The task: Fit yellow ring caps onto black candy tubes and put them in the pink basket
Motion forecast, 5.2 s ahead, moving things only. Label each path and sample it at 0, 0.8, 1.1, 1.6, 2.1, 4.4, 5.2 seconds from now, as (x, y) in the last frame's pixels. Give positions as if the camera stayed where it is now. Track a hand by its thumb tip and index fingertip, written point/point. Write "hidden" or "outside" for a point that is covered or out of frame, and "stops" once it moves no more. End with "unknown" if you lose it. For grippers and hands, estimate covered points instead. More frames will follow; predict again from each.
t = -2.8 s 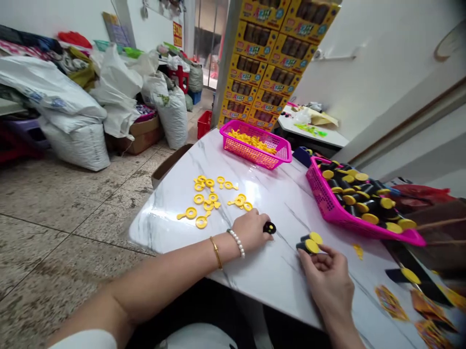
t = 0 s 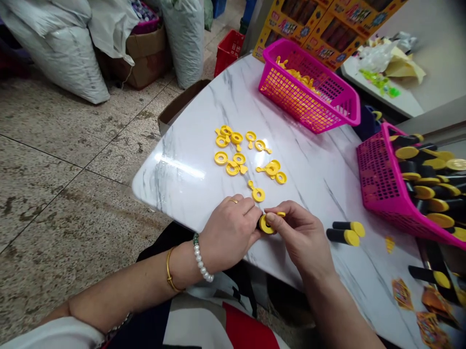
left hand: (264, 228)/(258, 220) (261, 229)/(257, 221) (274, 233)/(262, 217) (269, 236)/(270, 218) (264, 231)/(265, 214) unknown
right hand: (267, 213)/(268, 215) (267, 213)/(269, 216) (267, 213)/(268, 217) (270, 213)/(272, 207) (275, 221)/(271, 213) outside (405, 144)/(400, 139)

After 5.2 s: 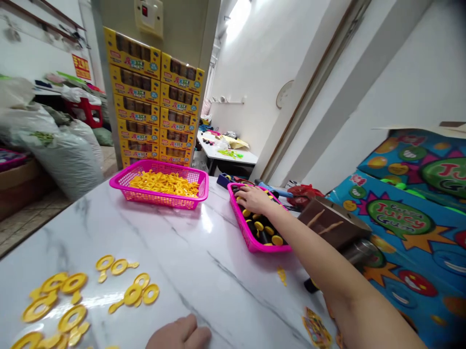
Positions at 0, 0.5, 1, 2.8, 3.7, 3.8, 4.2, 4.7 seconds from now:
right hand: (236, 200)/(234, 197) (234, 208)/(233, 202) outside (272, 245)/(270, 240) outside outside outside outside

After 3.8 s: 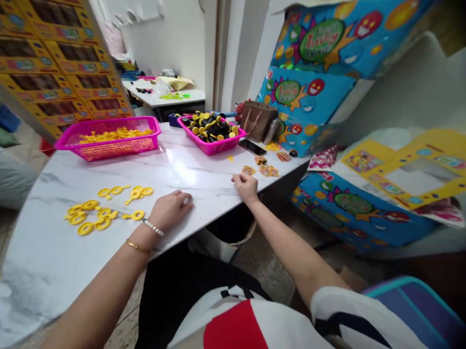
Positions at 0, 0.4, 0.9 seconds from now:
left hand: (190, 201)/(189, 196) (236, 235)/(232, 230) (219, 250)/(213, 258)
right hand: (234, 173)/(232, 179) (243, 178)/(239, 183) (243, 219)/(242, 223)

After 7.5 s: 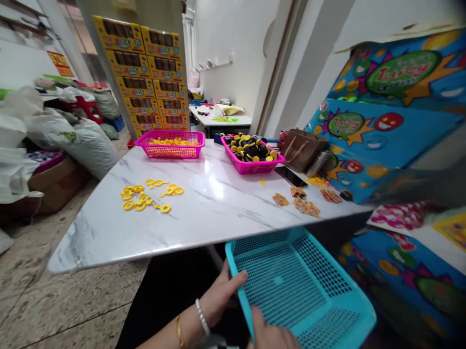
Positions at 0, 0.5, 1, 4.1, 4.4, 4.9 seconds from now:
teal plastic basket: (295, 286) (199, 280) (128, 344) (144, 305) stops
handful of black tubes: hidden hidden hidden (255, 254) (237, 269) (203, 279)
right hand: (266, 344)/(257, 318) (244, 248)/(235, 233) (183, 335)/(182, 322) (255, 234)/(255, 239) (236, 248)/(237, 248) unknown

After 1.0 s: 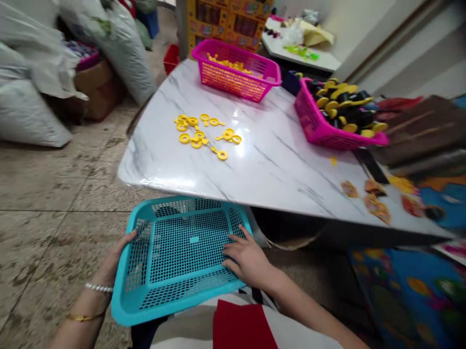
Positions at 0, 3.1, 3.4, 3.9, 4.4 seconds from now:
teal plastic basket: (186, 254) (203, 236) stops
handful of black tubes: hidden (290, 227) (274, 234) (235, 229) (202, 224)
left hand: (144, 235)/(151, 233) (305, 209)/(296, 210) (289, 220)/(283, 219) unknown
right hand: (224, 262)/(222, 253) (307, 213)/(298, 215) (297, 224)/(287, 220) unknown

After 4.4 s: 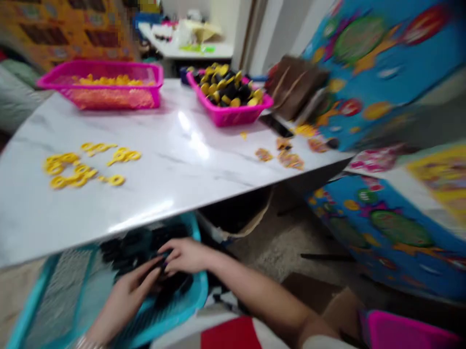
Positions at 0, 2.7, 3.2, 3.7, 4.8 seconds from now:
handful of black tubes: (149, 260) hidden (132, 269) (132, 269) hidden
handful of black tubes: hidden hidden (235, 215) (237, 216) (87, 310)

